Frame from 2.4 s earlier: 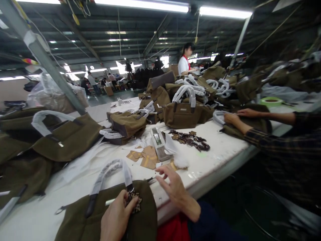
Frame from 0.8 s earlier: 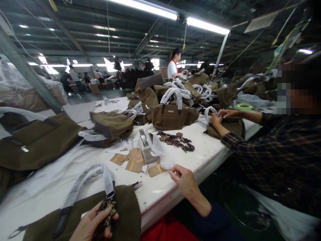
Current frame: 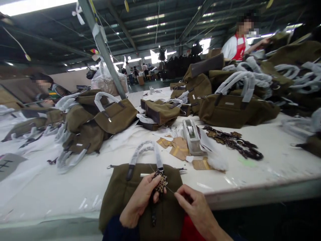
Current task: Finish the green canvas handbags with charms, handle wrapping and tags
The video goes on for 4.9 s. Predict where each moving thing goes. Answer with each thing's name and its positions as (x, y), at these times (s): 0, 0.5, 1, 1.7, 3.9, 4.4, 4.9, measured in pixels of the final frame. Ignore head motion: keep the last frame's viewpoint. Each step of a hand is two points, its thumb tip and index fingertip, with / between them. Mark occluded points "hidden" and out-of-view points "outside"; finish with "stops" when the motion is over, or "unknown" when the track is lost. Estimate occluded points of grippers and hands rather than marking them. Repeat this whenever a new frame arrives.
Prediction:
leopard-print bag charm: (160, 183) (161, 185) (159, 183) (161, 183) (158, 177) (155, 178) (159, 178)
thin tag string: (170, 189) (158, 168) (171, 168) (165, 173) hidden hidden hidden
left hand: (162, 176)/(165, 181) (164, 175)/(167, 180) (161, 176)/(162, 175) (164, 178)/(163, 176) (158, 173)/(157, 183) (157, 177)/(157, 186) (158, 171)/(160, 178)
right hand: (175, 194)/(178, 203) (160, 169)/(158, 168) (174, 170)/(175, 172) (168, 175)/(168, 178) (162, 177)/(162, 174) (162, 174)/(159, 173) (167, 173)/(167, 175)

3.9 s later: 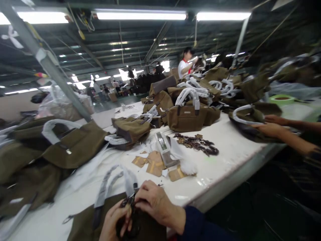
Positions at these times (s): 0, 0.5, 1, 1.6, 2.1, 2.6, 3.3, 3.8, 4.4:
leopard-print bag charm: (129, 211) (125, 213) (130, 211) (130, 210) (134, 211) (134, 211) (140, 210) (140, 211) (142, 215)
left hand: (128, 206)/(128, 219) (128, 211)/(127, 223) (128, 202)/(132, 210) (134, 209)/(136, 209) (132, 196)/(134, 205) (129, 204)/(133, 210) (132, 199)/(136, 195) (132, 193)/(135, 195) (133, 193)/(140, 190)
right hand: (134, 207)/(135, 203) (133, 205)/(129, 205) (140, 200)/(139, 203) (137, 198)/(136, 201) (137, 196)/(137, 199) (139, 192)/(135, 189) (137, 197)/(138, 199) (139, 195)/(137, 196) (140, 192)/(138, 192)

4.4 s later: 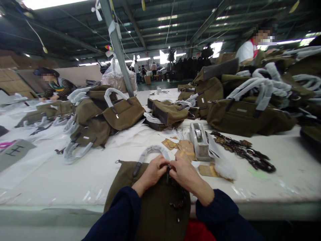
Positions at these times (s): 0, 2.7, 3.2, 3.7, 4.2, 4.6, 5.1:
leopard-print bag charm: (173, 187) hidden hidden (168, 168) (169, 170) stops

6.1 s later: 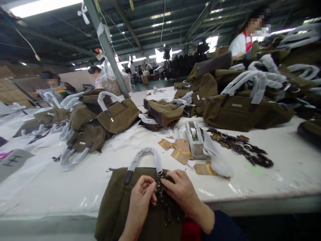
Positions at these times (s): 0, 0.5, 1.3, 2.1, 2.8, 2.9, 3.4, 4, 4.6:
leopard-print bag charm: (161, 187) (157, 195) (155, 193) (157, 188) (156, 187) (157, 186) (157, 179) (157, 174) (158, 179)
white wrapping sheet: hidden hidden hidden hidden hidden hidden (169, 217) (153, 210) (163, 216)
left hand: (157, 182)/(155, 184) (156, 187)/(152, 185) (156, 182)/(160, 193) (156, 188)/(159, 192) (154, 185)/(159, 190) (154, 185)/(160, 190) (157, 176)/(154, 186) (162, 167)/(157, 176) (160, 176)/(157, 183)
right hand: (165, 184)/(162, 180) (158, 183)/(156, 180) (161, 193)/(157, 187) (150, 149)/(149, 148) (141, 131)/(139, 134) (150, 133)/(144, 138) (177, 199)/(173, 202) (170, 180)/(164, 179) outside

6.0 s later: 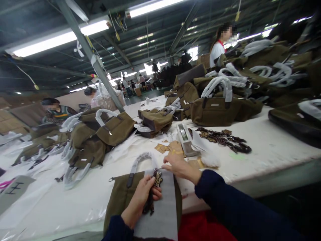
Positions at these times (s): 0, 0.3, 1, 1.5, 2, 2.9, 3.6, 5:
green canvas handbag: (141, 204) (143, 201) (144, 182) (144, 178) stops
leopard-print bag charm: (157, 181) (157, 180) (157, 180) (159, 186) (159, 184) (148, 186) hidden hidden
white wrapping sheet: (161, 211) (162, 208) (149, 199) (147, 204) (145, 199) (144, 190) (135, 185) (134, 184)
left hand: (158, 175)/(156, 183) (158, 176)/(156, 183) (161, 174)/(158, 181) (158, 182)/(158, 185) (156, 184)/(160, 184) (147, 184)/(150, 188) (155, 188)/(161, 181) (155, 182)/(159, 176)
right hand: (164, 167)/(166, 167) (151, 168)/(157, 168) (167, 163)/(170, 170) (164, 179)/(161, 179) (163, 185)/(160, 179) (158, 180)/(160, 180) (157, 178)/(159, 177) (157, 179)/(160, 181)

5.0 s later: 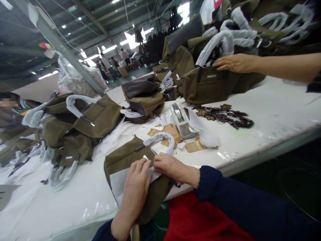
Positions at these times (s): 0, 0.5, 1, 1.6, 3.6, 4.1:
white wrapping sheet: (125, 181) (127, 184) (127, 185) (127, 185) (157, 174) hidden
left hand: (150, 173)/(154, 167) (152, 171)/(155, 173) (154, 179)/(158, 176) (151, 178)/(156, 180) (159, 170)/(154, 176) unknown
right hand: (153, 169)/(156, 171) (159, 184)/(156, 176) (159, 186)/(156, 174) (159, 178)/(155, 173) (206, 138)/(201, 129) (188, 120)/(188, 124)

